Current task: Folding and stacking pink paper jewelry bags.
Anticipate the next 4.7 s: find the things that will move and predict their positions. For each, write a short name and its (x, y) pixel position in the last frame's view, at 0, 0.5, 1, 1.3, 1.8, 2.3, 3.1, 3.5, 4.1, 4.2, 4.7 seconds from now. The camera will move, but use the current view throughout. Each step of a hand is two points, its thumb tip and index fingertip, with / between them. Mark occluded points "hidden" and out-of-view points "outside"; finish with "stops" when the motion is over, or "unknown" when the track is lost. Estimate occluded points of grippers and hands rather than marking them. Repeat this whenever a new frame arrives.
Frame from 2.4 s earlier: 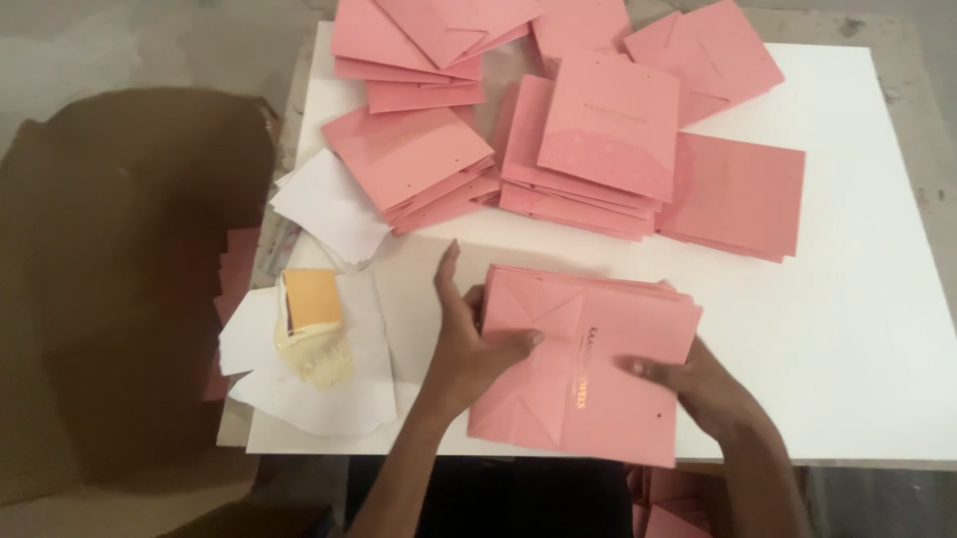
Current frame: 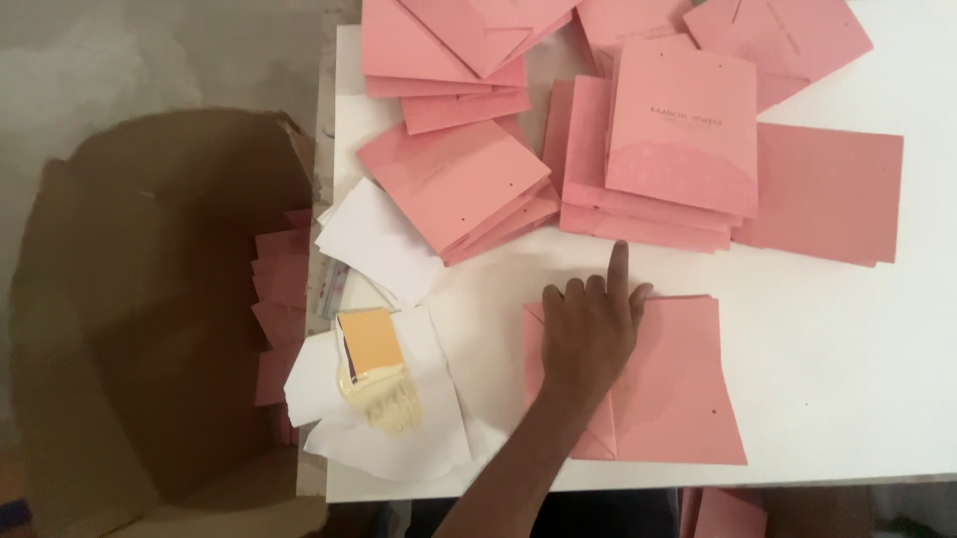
thick stack of pink paper bags: (634, 380) (637, 379) (634, 375) (628, 379) (626, 375) (636, 386) (665, 402) (632, 387) (647, 378) (658, 381) (709, 470)
left hand: (647, 291)/(616, 247) (646, 289)/(616, 243) (642, 282)/(613, 237) (644, 286)/(615, 239) (562, 344)/(466, 303) (579, 384)/(482, 319) (614, 445)/(515, 337) (569, 397)/(478, 339) (582, 387)/(481, 344) (590, 386)/(484, 342) (655, 504)/(640, 368)

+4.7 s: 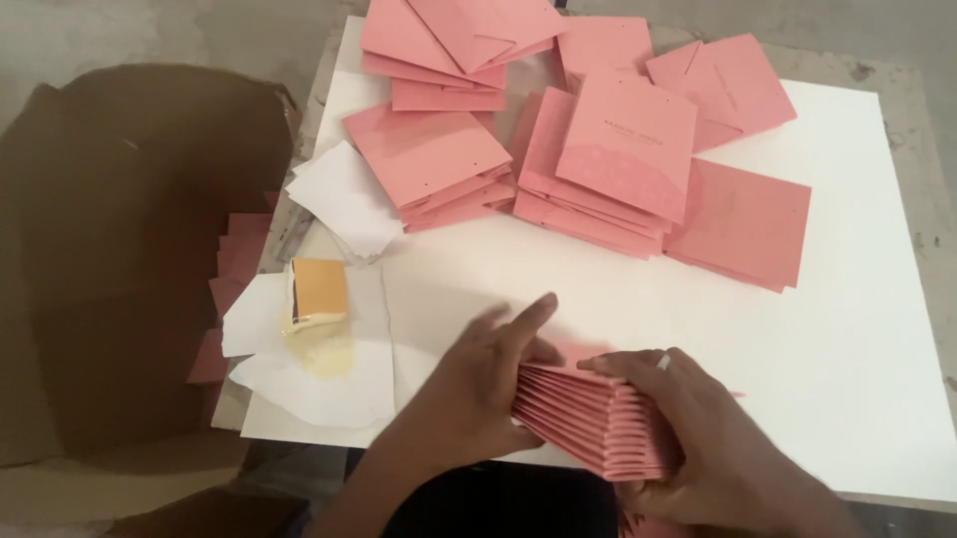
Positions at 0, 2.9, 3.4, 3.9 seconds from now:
small bunch of pink paper bags: (425, 154) (425, 154) (425, 154) (460, 159)
stack of white paper cards: (345, 200) (329, 130) (374, 163) (374, 163)
left hand: (552, 446)/(548, 303) (373, 196)/(295, 130) (432, 222)/(398, 136) (425, 221)/(422, 139)

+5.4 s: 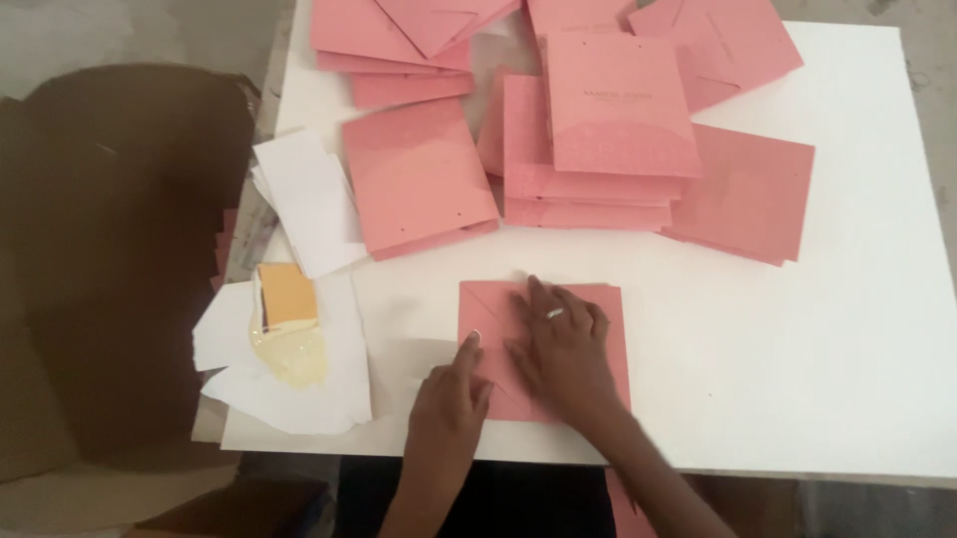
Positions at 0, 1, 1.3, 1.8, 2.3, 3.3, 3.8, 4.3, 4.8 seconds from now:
small bunch of pink paper bags: (420, 176) (397, 196) (463, 270) (543, 396) (531, 365) stops
left hand: (486, 389)/(469, 336) (342, 228)/(272, 183) (398, 334)/(333, 302) (462, 387)/(430, 317) (508, 369)/(460, 314) (478, 395)/(453, 333) (484, 391)/(447, 333) (480, 376)/(474, 345) (490, 342)/(497, 298)
right hand: (516, 348)/(526, 295) (527, 340)/(523, 308) (567, 311)/(581, 271) (536, 341)/(530, 282) (520, 311)/(550, 284) (519, 321)/(521, 280) stops

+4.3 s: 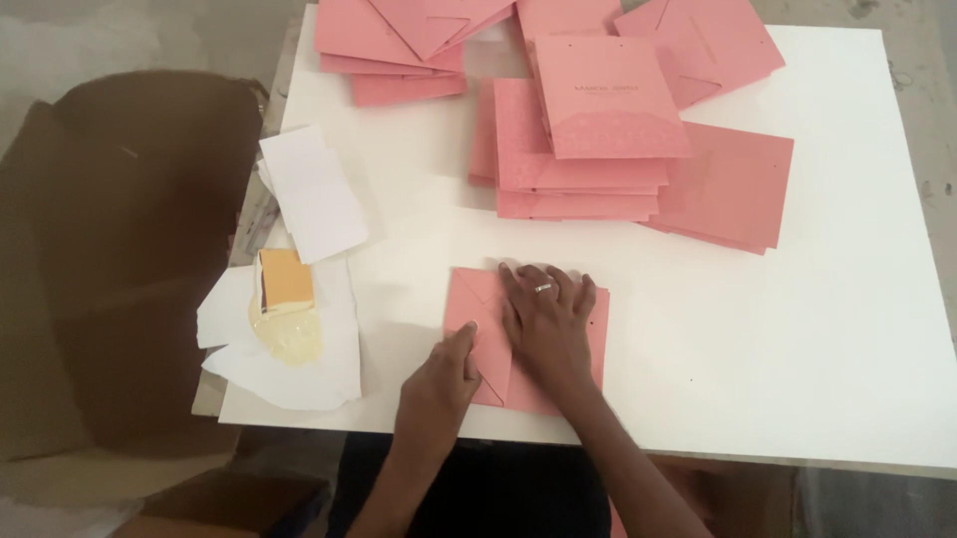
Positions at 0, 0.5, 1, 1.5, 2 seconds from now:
left hand: (470, 354)/(463, 322) (479, 320)/(485, 278) (495, 307)/(501, 266) (487, 318)/(497, 281) (485, 323)/(489, 285)

